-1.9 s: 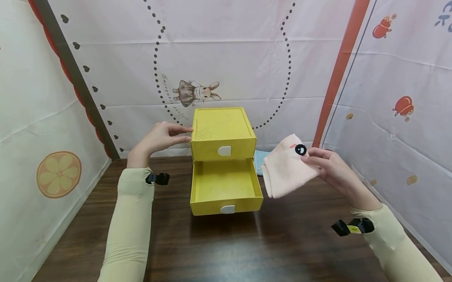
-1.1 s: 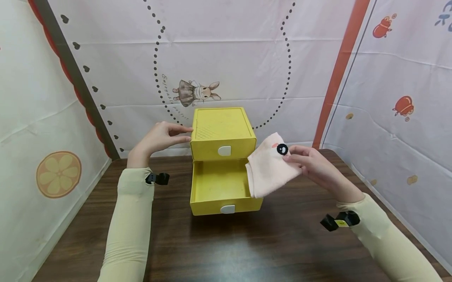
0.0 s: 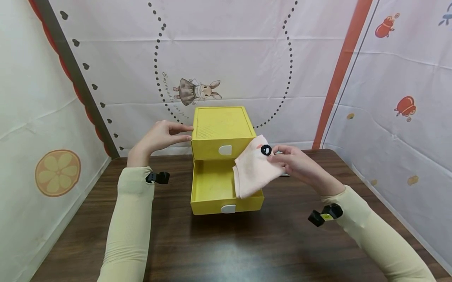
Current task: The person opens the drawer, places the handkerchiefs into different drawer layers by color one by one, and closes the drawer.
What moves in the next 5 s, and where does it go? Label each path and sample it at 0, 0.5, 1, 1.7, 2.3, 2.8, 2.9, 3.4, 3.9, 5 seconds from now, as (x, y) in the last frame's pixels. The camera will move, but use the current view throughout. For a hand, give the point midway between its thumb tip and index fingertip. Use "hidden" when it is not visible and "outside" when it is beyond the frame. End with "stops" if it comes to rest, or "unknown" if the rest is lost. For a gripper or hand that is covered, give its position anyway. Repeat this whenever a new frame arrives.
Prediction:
pink handkerchief: (254, 168) (248, 168) (241, 170) (233, 174) (223, 175) (224, 179) (224, 179) stops
right hand: (266, 159) (259, 160) (251, 164) (241, 169) (233, 171) (235, 175) (235, 176) (239, 180) stops

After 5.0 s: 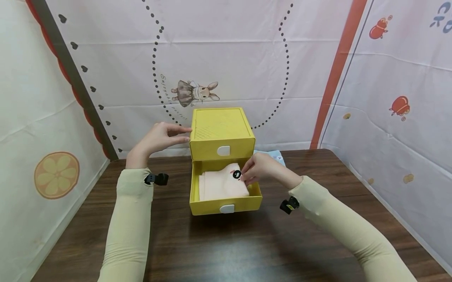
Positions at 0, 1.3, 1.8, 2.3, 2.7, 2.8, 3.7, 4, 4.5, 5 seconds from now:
yellow drawer with white handle: (225, 201) (225, 201) (225, 201) (225, 201) (225, 201) (225, 201) (225, 202) (225, 198) (225, 191) (224, 184)
right hand: (238, 179) (242, 182) (242, 190) (243, 202) (241, 212) (240, 215) (228, 219) (229, 215) (228, 207) (227, 199)

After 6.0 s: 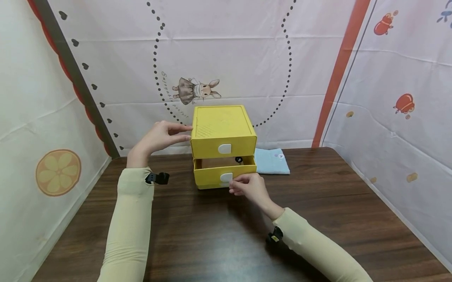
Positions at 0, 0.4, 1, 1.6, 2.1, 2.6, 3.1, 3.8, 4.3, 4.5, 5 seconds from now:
right hand: (227, 183) (226, 179) (225, 173) (224, 172) (225, 173) (227, 181) (227, 185) (226, 186) (226, 187) (226, 188) (226, 194)

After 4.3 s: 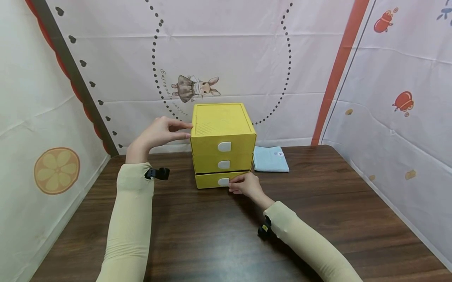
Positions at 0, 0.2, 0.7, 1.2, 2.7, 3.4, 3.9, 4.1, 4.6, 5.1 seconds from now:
yellow drawer with white handle: (222, 181) (222, 182) (223, 185) (223, 189) (224, 198) (225, 201) stops
right hand: (225, 185) (226, 186) (226, 192) (227, 198) (230, 215) (231, 222) (232, 224) (232, 224) (232, 224) (240, 226)

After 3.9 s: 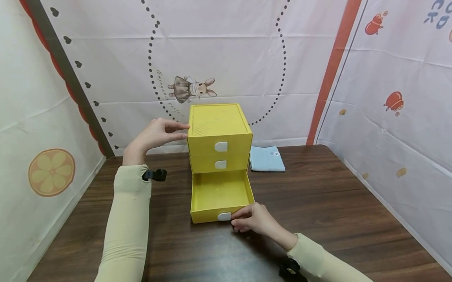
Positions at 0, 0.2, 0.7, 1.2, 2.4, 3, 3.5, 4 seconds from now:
right hand: (229, 223) (229, 223) (229, 223) (238, 225) (268, 187) (280, 167) stops

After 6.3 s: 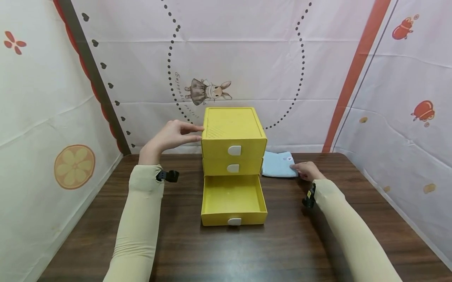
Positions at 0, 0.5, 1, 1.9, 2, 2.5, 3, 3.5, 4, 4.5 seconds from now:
light blue handkerchief: (279, 164) (279, 165) (280, 165) (285, 168) (286, 168) (290, 170) (292, 173) (291, 175) (289, 179) (281, 182)
right hand: (291, 169) (293, 166) (292, 164) (295, 162) (295, 161) (298, 161) (300, 164) (301, 168) (300, 172) (292, 175)

